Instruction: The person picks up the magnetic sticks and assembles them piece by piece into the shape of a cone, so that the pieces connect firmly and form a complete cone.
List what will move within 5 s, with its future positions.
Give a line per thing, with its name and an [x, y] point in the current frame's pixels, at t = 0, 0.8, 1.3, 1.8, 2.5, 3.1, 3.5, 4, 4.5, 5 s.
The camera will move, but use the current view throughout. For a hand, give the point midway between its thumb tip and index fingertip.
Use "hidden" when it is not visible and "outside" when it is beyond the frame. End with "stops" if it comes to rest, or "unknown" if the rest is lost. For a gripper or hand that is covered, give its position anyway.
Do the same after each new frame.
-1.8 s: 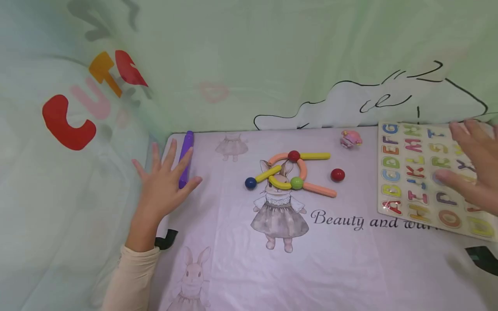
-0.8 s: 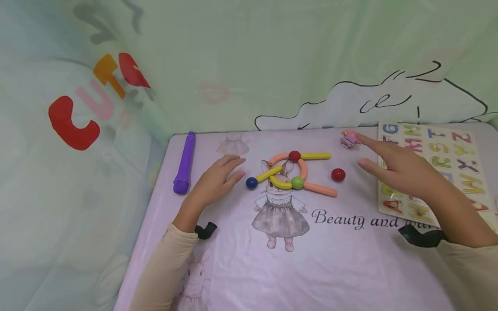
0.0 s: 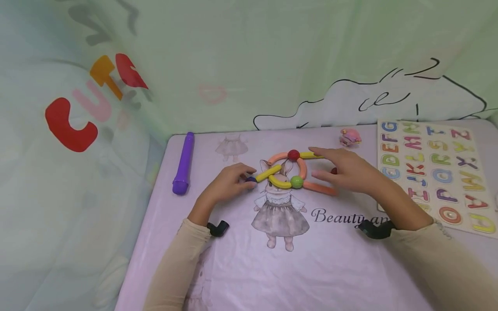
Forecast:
blue magnetic ball: [251, 181] [252, 180] [245, 172] [245, 171] [243, 171] [245, 175] [245, 177] [252, 185] [265, 189] [267, 193]
curved yellow magnetic stick: [279, 184] [279, 183] [278, 183] [277, 182] [280, 180] [289, 182] [296, 186] [309, 193] [306, 196] [302, 198]
left hand: [268, 178] [269, 182] [265, 172] [265, 173] [262, 172] [269, 175] [269, 178] [271, 190] [283, 193] [283, 196]
right hand: [322, 164] [295, 184] [293, 188] [291, 185] [295, 183] [307, 185] [314, 189] [324, 197] [320, 195] [314, 194]

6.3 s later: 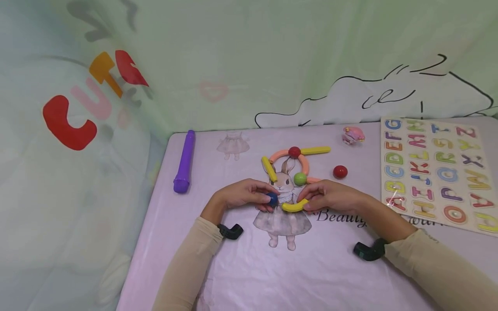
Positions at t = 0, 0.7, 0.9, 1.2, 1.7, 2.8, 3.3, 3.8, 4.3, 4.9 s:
curved yellow magnetic stick: [295, 207] [294, 207] [294, 207] [293, 207] [293, 207] [291, 206] [290, 205] [287, 205] [286, 205] [280, 212]

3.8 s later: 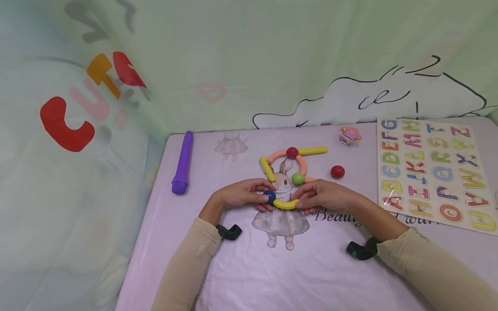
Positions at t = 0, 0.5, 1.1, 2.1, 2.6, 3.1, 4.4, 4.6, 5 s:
curved yellow magnetic stick: [286, 205] [284, 205] [278, 212] [280, 214] [279, 215] [279, 214] [280, 214] [280, 215] [274, 218]
curved peach magnetic stick: [276, 155] [276, 155] [276, 155] [276, 156] [276, 155] [277, 154] [281, 146] [283, 143] [286, 139]
right hand: [305, 202] [305, 203] [303, 200] [291, 152] [291, 151] [293, 153] [292, 147] [294, 145] [297, 140]

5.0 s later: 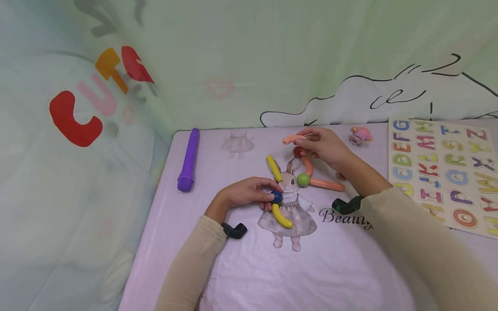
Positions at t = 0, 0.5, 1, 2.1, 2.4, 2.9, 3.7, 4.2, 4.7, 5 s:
blue magnetic ball: [276, 197] [275, 196] [275, 197] [276, 199] [275, 203] [278, 210] [277, 206] stops
curved yellow magnetic stick: [280, 219] [282, 216] [279, 218] [277, 221] [277, 224] [282, 232] [287, 224] [288, 223] stops
curved peach magnetic stick: [294, 138] [299, 154] [295, 170] [292, 201] [295, 204] [294, 201] [296, 195] stops
left hand: [289, 196] [289, 194] [289, 197] [290, 199] [289, 203] [290, 211] [288, 207] stops
right hand: [306, 140] [314, 155] [309, 168] [306, 198] [306, 201] [308, 199] [309, 193] stops

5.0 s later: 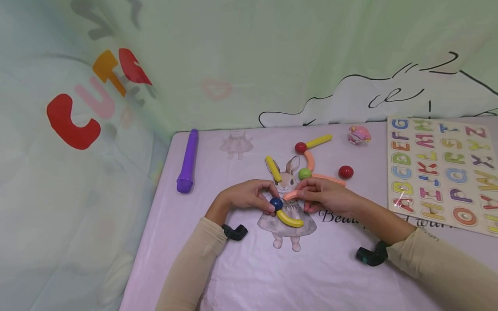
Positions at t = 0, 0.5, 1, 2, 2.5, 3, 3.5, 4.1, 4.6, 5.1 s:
curved yellow magnetic stick: [289, 221] [289, 221] [287, 221] [287, 222] [285, 224] [284, 225] [288, 224] [293, 212] [298, 211] [299, 210]
curved peach magnetic stick: [293, 194] [291, 193] [290, 194] [287, 192] [287, 192] [284, 190] [281, 190] [272, 187] [271, 189] [271, 192]
left hand: [287, 205] [286, 204] [286, 204] [285, 206] [284, 206] [291, 197] [290, 197] [288, 187] stops
right hand: [307, 193] [305, 193] [304, 194] [302, 191] [302, 191] [301, 190] [302, 192] [306, 209] [311, 205] [312, 204]

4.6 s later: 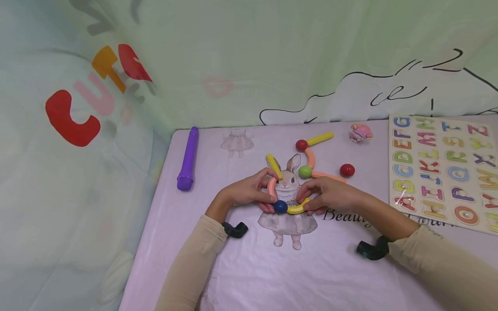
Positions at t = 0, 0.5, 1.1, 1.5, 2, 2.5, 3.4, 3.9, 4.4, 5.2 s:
blue magnetic ball: [281, 207] [283, 207] [285, 210] [288, 213] stops
curved yellow magnetic stick: [299, 209] [300, 208] [303, 208] [307, 210] stops
curved peach magnetic stick: [272, 187] [272, 190] [273, 195] [274, 200] stops
red magnetic ball: [347, 170] [347, 170] [347, 170] [347, 170] [347, 170] [347, 170] [345, 171] [343, 170] [341, 168] [315, 174]
right hand: [311, 204] [313, 202] [318, 197] [326, 189] [346, 171] [357, 156] [352, 164] [351, 164] [349, 161] [323, 167]

